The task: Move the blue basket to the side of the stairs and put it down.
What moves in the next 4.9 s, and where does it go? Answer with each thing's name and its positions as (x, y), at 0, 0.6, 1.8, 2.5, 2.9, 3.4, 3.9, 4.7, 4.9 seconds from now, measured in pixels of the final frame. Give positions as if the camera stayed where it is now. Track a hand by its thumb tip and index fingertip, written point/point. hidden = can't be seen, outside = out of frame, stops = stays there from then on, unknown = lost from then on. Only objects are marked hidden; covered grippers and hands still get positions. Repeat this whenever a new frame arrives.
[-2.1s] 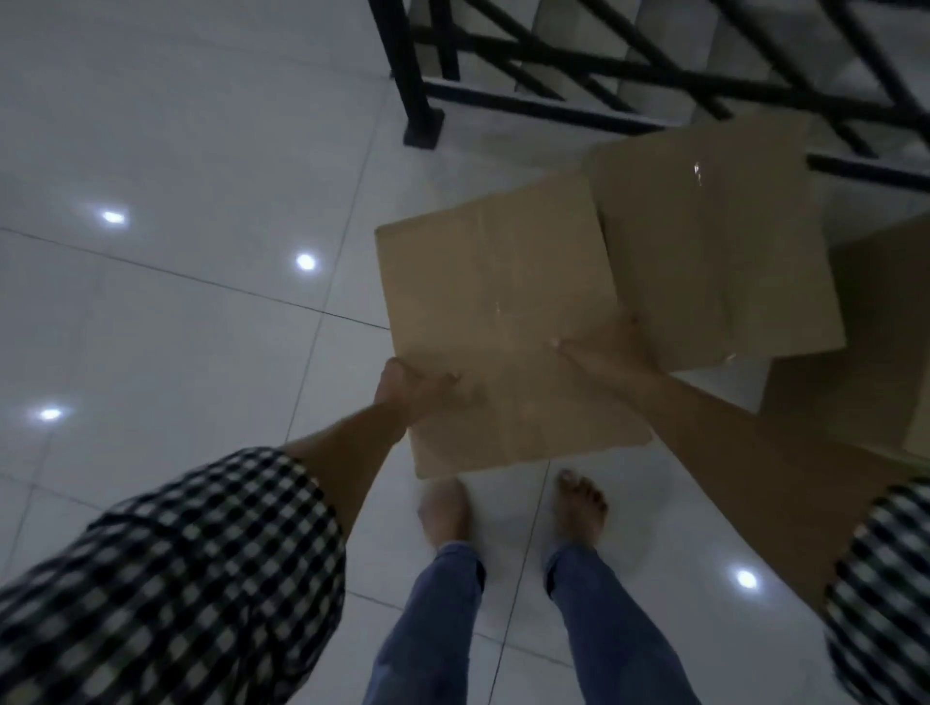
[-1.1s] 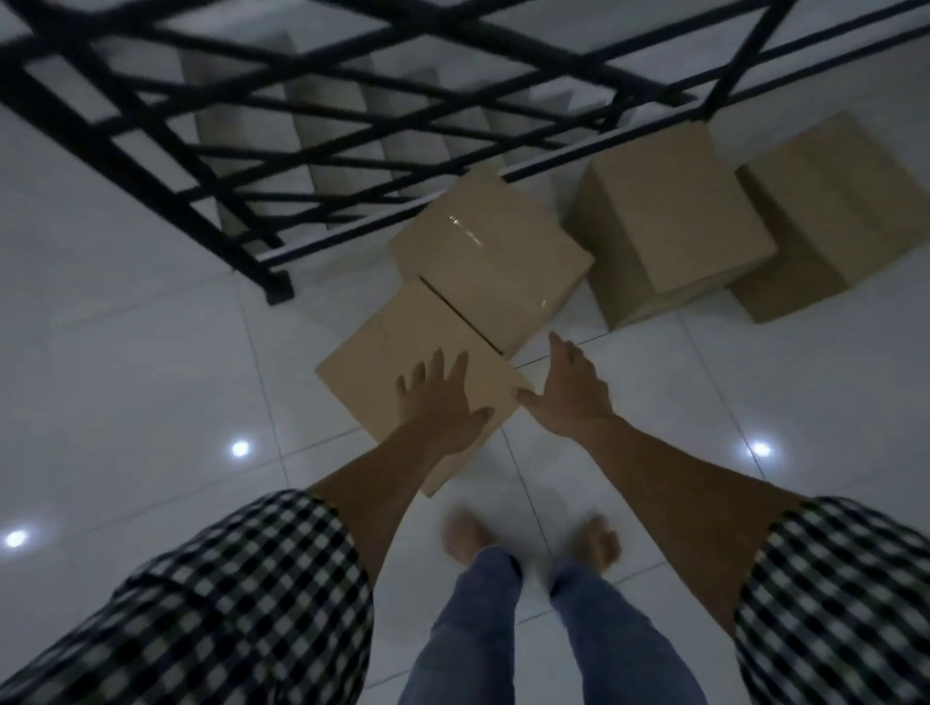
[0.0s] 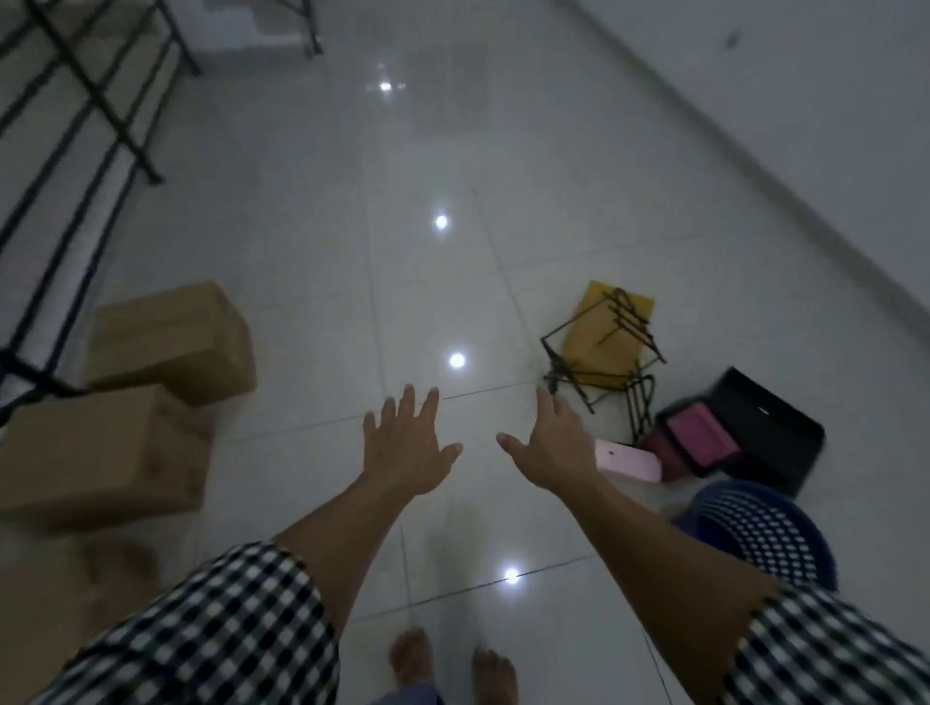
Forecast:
blue perforated basket: (759, 541) (759, 541) (740, 557) (729, 557) (647, 553) (512, 518) (384, 483) (300, 476) (294, 481)
left hand: (462, 437)/(431, 380) (673, 487)/(672, 422) (733, 540)/(693, 501) (719, 530)/(693, 514) (627, 550)/(594, 536) (482, 545)/(437, 548) (332, 512)/(297, 535) (261, 497)/(251, 506) (255, 487)/(241, 515)
right hand: (500, 431)/(547, 384) (699, 496)/(773, 490) (817, 584)/(854, 585) (849, 591)/(854, 588) (776, 577)/(784, 567) (614, 494)/(613, 485) (436, 425)/(439, 415) (310, 428)/(319, 412) (302, 435)/(313, 415)

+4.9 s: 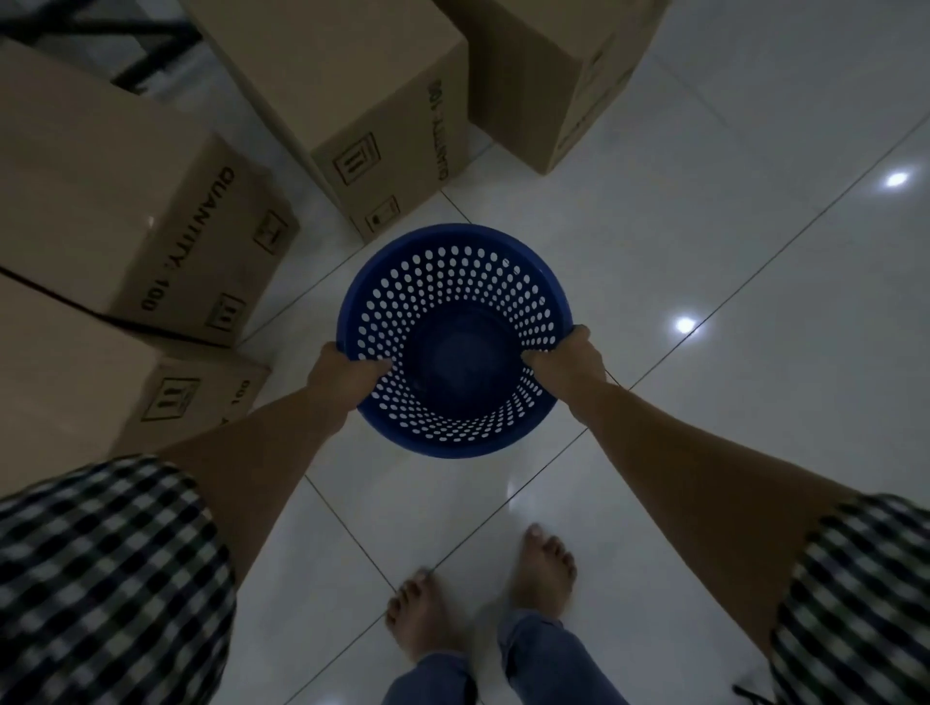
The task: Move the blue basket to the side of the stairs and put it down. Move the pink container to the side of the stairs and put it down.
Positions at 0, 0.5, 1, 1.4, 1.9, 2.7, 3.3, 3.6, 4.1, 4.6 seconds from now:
blue perforated basket: (455, 342) (461, 319) stops
left hand: (398, 359)/(359, 349) (450, 342)/(414, 291) outside unknown
right hand: (525, 354)/(566, 337) (573, 352)/(630, 304) outside unknown

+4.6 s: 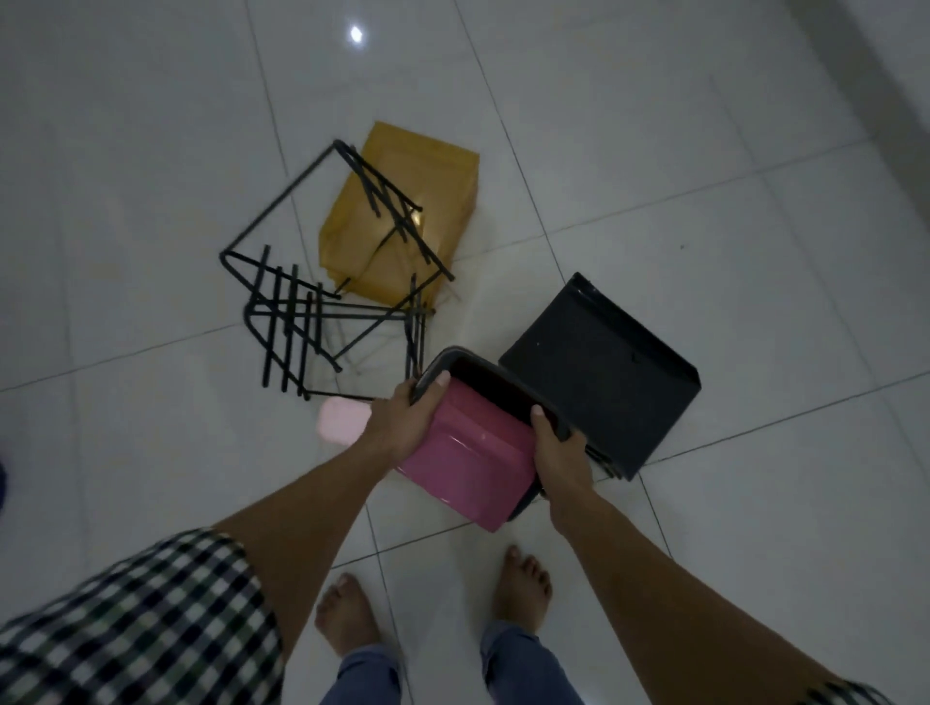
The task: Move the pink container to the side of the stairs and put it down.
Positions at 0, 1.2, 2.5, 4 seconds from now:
pink container with black rim: (477, 443) outside outside outside

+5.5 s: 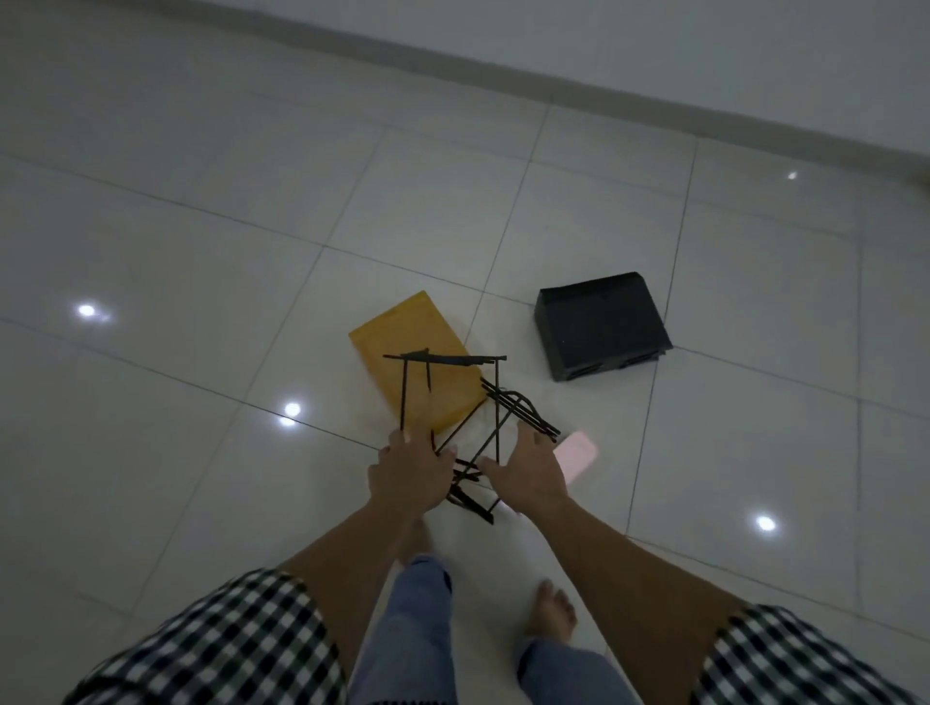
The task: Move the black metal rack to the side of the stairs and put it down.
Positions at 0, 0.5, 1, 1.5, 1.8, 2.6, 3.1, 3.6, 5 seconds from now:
black metal wire rack: (448, 417) (448, 417) (452, 415) (472, 404) (474, 411) (467, 418) (458, 416) (437, 409) (336, 424)
black metal wire rack: (501, 458) (501, 458) (501, 458) (501, 458) (501, 458) (501, 458) (501, 458) (477, 470) (485, 515)
left hand: (453, 442)/(420, 418) (408, 393)/(392, 383) (407, 403)/(407, 399) (421, 404)/(430, 404) (416, 455)/(415, 455) (422, 439)/(425, 447) (407, 433)/(411, 445) (406, 419)/(411, 432) (308, 448)/(327, 465)
right hand: (477, 456)/(522, 422) (444, 379)/(472, 373) (409, 373)/(408, 384) (436, 378)/(440, 392) (442, 385)/(444, 401) (510, 394)/(521, 390) (508, 392)/(523, 385) (491, 443)/(500, 438) (378, 450)/(389, 462)

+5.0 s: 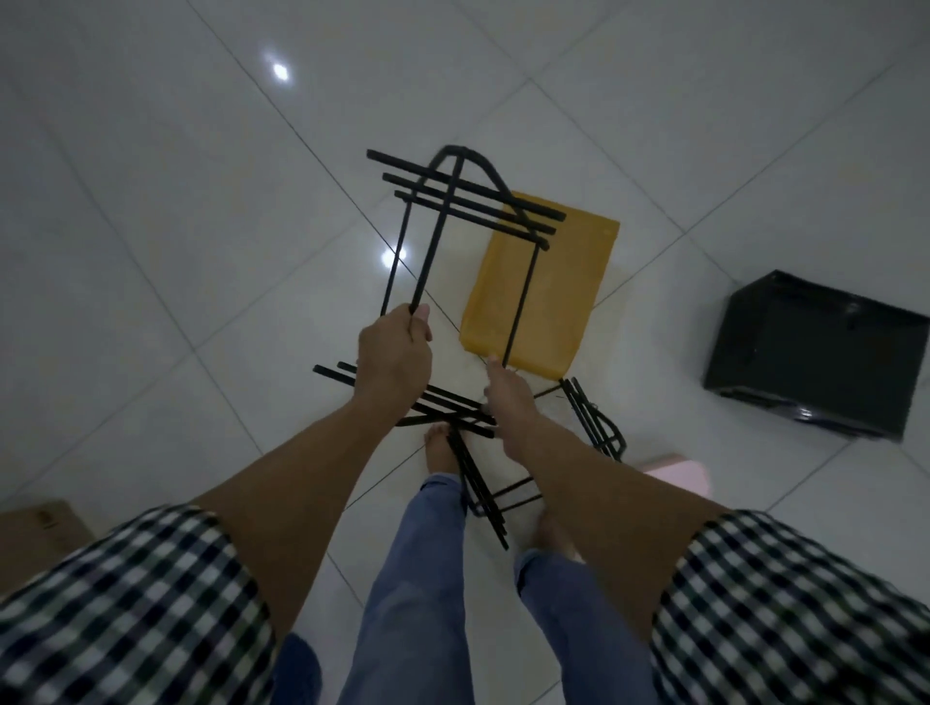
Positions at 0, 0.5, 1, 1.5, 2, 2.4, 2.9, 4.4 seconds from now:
black metal wire rack: (450, 291) (315, 275) outside outside outside (55, 501) (68, 506) outside
left hand: (415, 302)/(426, 337) (197, 301)/(233, 349) outside outside outside (25, 477)/(37, 494) (43, 483)/(53, 510) outside
right hand: (488, 353)/(488, 372) (209, 221)/(238, 235) outside outside outside (1, 532)/(18, 511) (10, 547)/(32, 518) outside

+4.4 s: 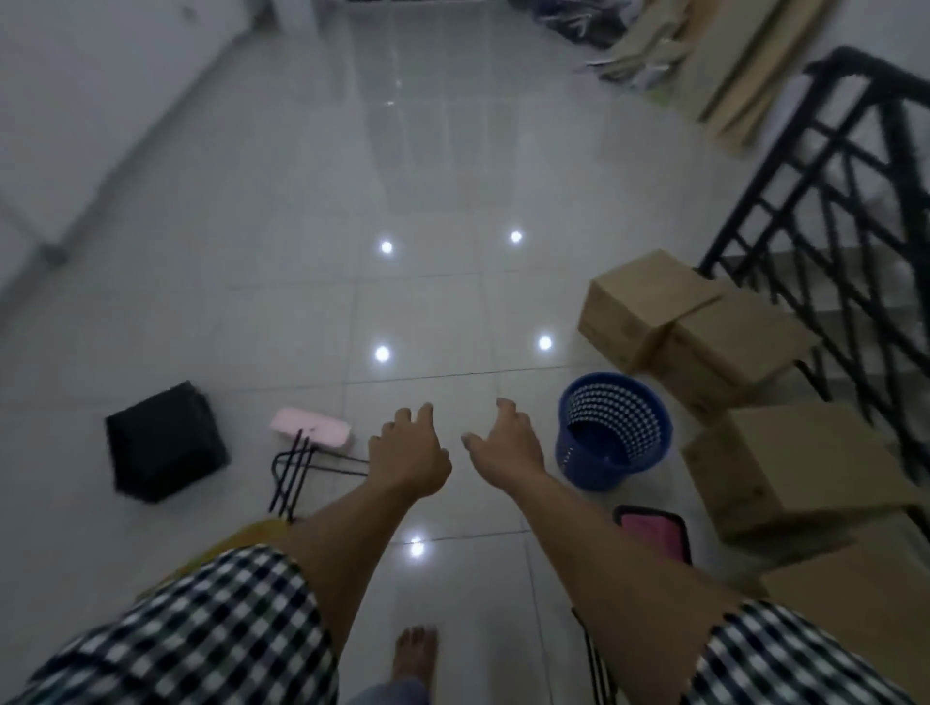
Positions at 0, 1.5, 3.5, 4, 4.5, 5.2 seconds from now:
black metal wire rack: (320, 477) (316, 471) outside outside outside outside
left hand: (447, 445)/(424, 400) (280, 488)/(268, 474) outside/(524, 701) unknown
right hand: (464, 431)/(501, 398) (318, 469)/(331, 460) outside outside outside outside

